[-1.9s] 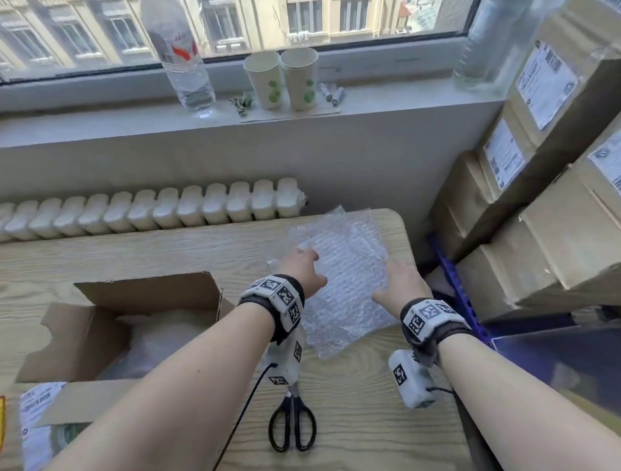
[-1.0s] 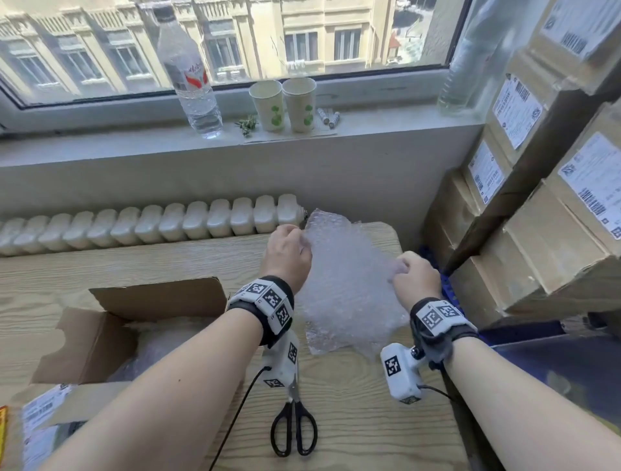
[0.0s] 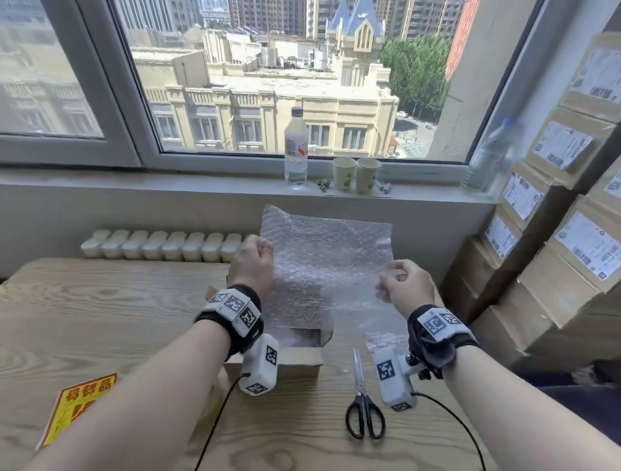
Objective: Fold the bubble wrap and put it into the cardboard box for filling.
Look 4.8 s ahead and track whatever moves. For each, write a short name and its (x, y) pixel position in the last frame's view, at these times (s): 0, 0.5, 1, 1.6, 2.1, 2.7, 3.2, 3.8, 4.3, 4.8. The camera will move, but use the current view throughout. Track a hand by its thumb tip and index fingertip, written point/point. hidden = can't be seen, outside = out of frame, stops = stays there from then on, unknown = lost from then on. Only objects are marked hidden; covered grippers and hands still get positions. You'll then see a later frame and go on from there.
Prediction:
clear bubble wrap sheet: (326, 272) (270, 307) (258, 310) (265, 319) (271, 323) (274, 332) (270, 326) (273, 332) (263, 328) (269, 331)
left hand: (267, 241)/(269, 249) (220, 279)/(217, 289) (214, 275)/(198, 259) (247, 337)/(260, 291) (242, 327)/(256, 310) (246, 332)/(264, 312) (252, 333)/(272, 306) (259, 345)/(264, 323) (245, 309)/(254, 300) (230, 328)/(232, 327)
right hand: (382, 274)/(384, 268) (319, 292)/(322, 273) (295, 304)/(287, 300) (293, 334)/(290, 313) (295, 332)/(297, 320) (297, 332)/(292, 321) (281, 336)/(282, 311) (285, 345)/(290, 325) (286, 332)/(292, 317) (316, 330)/(314, 331)

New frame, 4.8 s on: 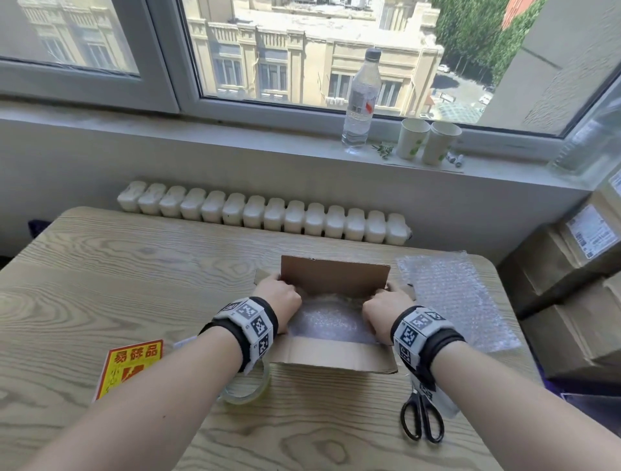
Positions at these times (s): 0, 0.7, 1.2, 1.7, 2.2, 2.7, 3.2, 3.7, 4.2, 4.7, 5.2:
clear bubble wrap sheet: (328, 320) (327, 318) (341, 319) (333, 312) (339, 321) (348, 310) (348, 310) (348, 310) (348, 310) (348, 310) hidden
clear bubble wrap sheet: (456, 299) (456, 299) (456, 299) (456, 299) (456, 299) (456, 299) (456, 299) (467, 301) (461, 304) (495, 295) (498, 263)
left hand: (284, 311)/(284, 308) (285, 305)/(292, 302) (315, 309)/(324, 320) (333, 328)/(310, 325) (326, 313)/(320, 321) (397, 254)/(402, 229) (475, 269)/(471, 246) (459, 291)/(450, 275) (447, 291)/(440, 260) (461, 254)/(460, 260) (432, 216)/(444, 230)
right hand: (380, 324)/(375, 323) (371, 322)/(368, 320) (369, 306)/(365, 308) (338, 329)/(356, 331) (353, 311)/(355, 318) (456, 265)/(449, 248) (522, 285)/(511, 279) (499, 313)/(498, 304) (497, 311)/(503, 315) (540, 302)/(529, 295) (536, 264)/(547, 267)

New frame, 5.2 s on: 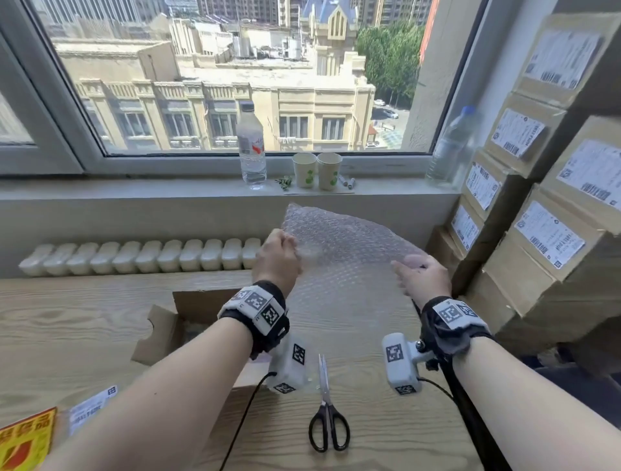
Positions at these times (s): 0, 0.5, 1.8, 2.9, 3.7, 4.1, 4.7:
clear bubble wrap sheet: (347, 267) (239, 296) (194, 346) (204, 334) (216, 342) (213, 341) (193, 343)
left hand: (287, 235)/(298, 245) (178, 269)/(181, 275) (187, 339)/(192, 309) (193, 349)/(208, 321) (205, 347)/(214, 325) (202, 347)/(214, 327) (183, 352)/(183, 337)
right hand: (388, 262)/(398, 264) (308, 278)/(318, 262) (242, 348)/(239, 321) (244, 347)/(245, 328) (251, 352)/(248, 333) (246, 353)/(246, 336) (268, 347)/(265, 337)

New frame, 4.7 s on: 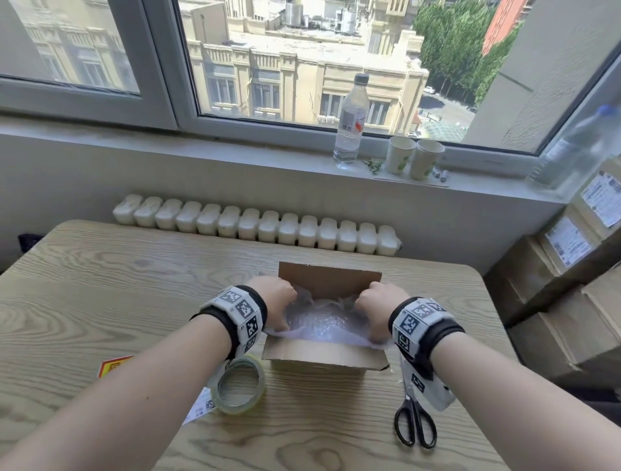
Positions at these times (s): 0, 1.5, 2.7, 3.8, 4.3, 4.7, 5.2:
small brown cardboard box: (325, 330) (325, 330) (323, 334) (321, 333) (322, 323) (322, 329) (315, 337)
left hand: (288, 324)/(284, 309) (289, 305)/(294, 302) (281, 280)/(276, 249) (303, 299)/(288, 303) (273, 315)/(296, 250) (279, 309)/(288, 300) (275, 316)/(288, 301)
right hand: (373, 335)/(371, 324) (363, 314)/(355, 310) (383, 314)/(361, 312) (364, 327)/(362, 304) (372, 317)/(355, 258) (362, 308)/(348, 300) (357, 324)/(341, 309)

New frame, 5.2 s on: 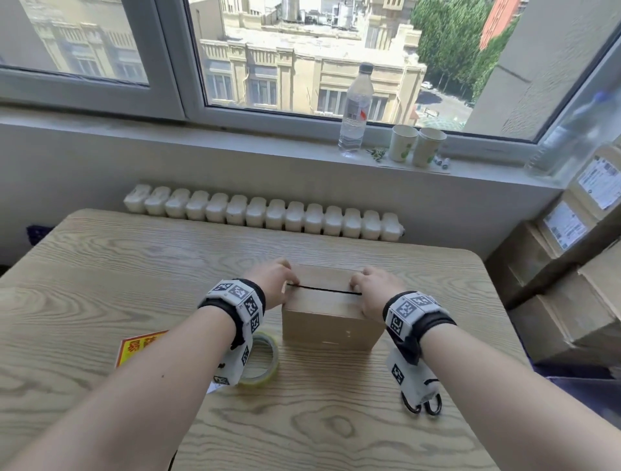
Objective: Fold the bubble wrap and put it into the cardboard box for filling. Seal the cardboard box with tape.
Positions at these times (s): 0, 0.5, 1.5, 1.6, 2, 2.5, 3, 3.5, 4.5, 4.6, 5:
roll of yellowish clear tape: (254, 360) (254, 360) (231, 306) (232, 287) (270, 245) (316, 241) (328, 236) (335, 232) (337, 243) stops
left hand: (289, 292)/(300, 279) (229, 317)/(237, 308) (235, 282)/(233, 303) (231, 268)/(229, 288) (265, 221)/(259, 238) (311, 214)/(307, 231) (330, 214)/(325, 229) (341, 210)/(338, 224) (327, 229)/(338, 231) (318, 231)/(337, 232) (332, 225)/(338, 229)
right hand: (366, 299)/(350, 286) (252, 311)/(228, 301) (235, 320)/(234, 300) (238, 296)/(237, 280) (282, 244)/(281, 223) (336, 242)/(330, 231) (349, 243)/(338, 232) (365, 223)/(353, 214) (360, 233)/(343, 217) stops

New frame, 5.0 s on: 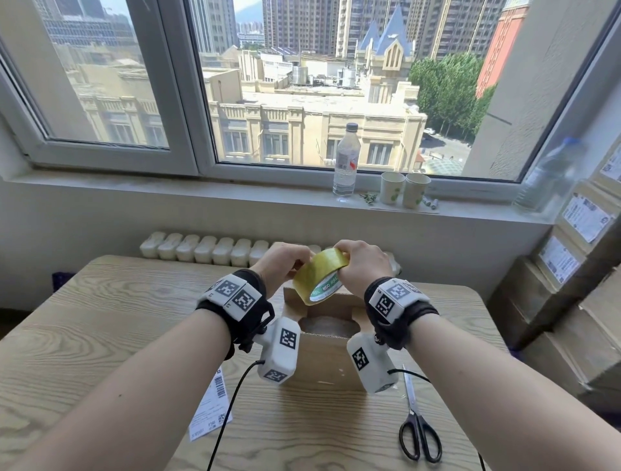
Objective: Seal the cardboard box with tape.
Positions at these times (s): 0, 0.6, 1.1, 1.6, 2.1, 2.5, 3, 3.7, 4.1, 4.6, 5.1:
roll of yellowish clear tape: (320, 277) (321, 273) (323, 262) (313, 265) (320, 263) (321, 266) (322, 276) (313, 267) (314, 261) stops
left hand: (311, 263)/(317, 267) (320, 253)/(319, 259) (318, 262)/(322, 259) (317, 254)/(317, 255) (324, 254)/(324, 255) (324, 257)/(323, 259) (326, 269)/(328, 271) (322, 256)/(321, 257) (323, 244)/(323, 249) (322, 248)/(322, 251) (325, 253)/(323, 254)
right hand: (342, 266)/(327, 253) (342, 260)/(330, 251) (347, 259)/(337, 248) (336, 250)/(322, 250) (328, 250)/(329, 252) (331, 255)/(329, 255) (334, 263)/(338, 263) (325, 254)/(321, 256) (327, 240)/(327, 236) (327, 243)/(328, 241) (331, 247)/(329, 248)

